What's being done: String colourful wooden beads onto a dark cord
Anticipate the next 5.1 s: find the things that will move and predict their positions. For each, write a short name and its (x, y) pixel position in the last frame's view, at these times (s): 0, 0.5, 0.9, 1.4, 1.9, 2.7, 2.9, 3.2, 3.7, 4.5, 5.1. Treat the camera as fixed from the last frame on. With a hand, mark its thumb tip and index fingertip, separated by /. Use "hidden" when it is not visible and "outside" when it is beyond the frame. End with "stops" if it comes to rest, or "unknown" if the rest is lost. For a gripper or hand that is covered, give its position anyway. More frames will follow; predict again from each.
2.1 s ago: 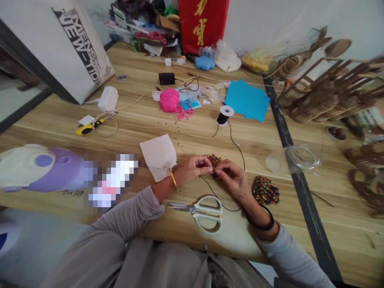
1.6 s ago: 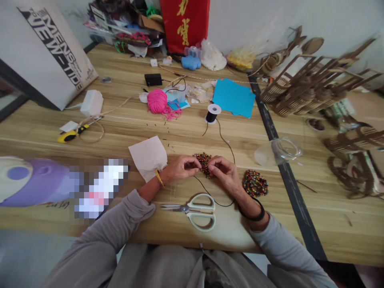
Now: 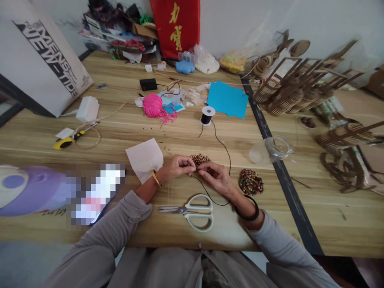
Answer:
dark cord: (228, 202) (230, 182) (230, 204) (231, 203) (232, 202) (232, 202) (232, 202) (232, 202) (232, 202) (230, 205) (230, 206)
reddish wooden bead: (197, 170) (192, 176) (188, 181) stops
right hand: (200, 173)/(198, 171) (195, 181)/(192, 179) (199, 177)/(198, 179) (203, 176)/(202, 176) (206, 176)/(206, 176) (205, 172)/(203, 175) (206, 174)/(203, 177) (205, 176)/(203, 179) (205, 176)/(203, 180) (201, 170)/(201, 169) (200, 170)/(200, 169)

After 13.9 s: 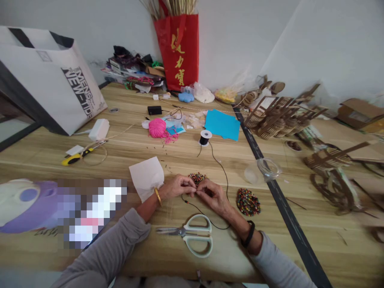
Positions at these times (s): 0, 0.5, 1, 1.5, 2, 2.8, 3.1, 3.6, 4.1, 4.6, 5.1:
greenish wooden bead: (197, 190) (197, 192) (184, 200) stops
right hand: (197, 192)/(198, 194) (198, 193)/(199, 195) (201, 190)/(200, 192) (205, 185)/(203, 187) (199, 192)/(196, 193) (200, 189)/(198, 190) (201, 189)/(200, 189) (199, 188)/(200, 187) (199, 189)/(198, 187) (200, 188)/(199, 189) (198, 194)/(194, 193)

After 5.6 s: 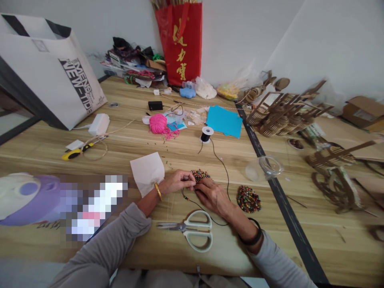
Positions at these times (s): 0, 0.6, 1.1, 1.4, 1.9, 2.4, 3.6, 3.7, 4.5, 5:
right hand: (197, 192)/(194, 191) (212, 187)/(210, 188) (209, 193)/(212, 195) (207, 192)/(208, 193) (220, 190)/(220, 193) (214, 191)/(215, 193) (201, 187)/(199, 187) stops

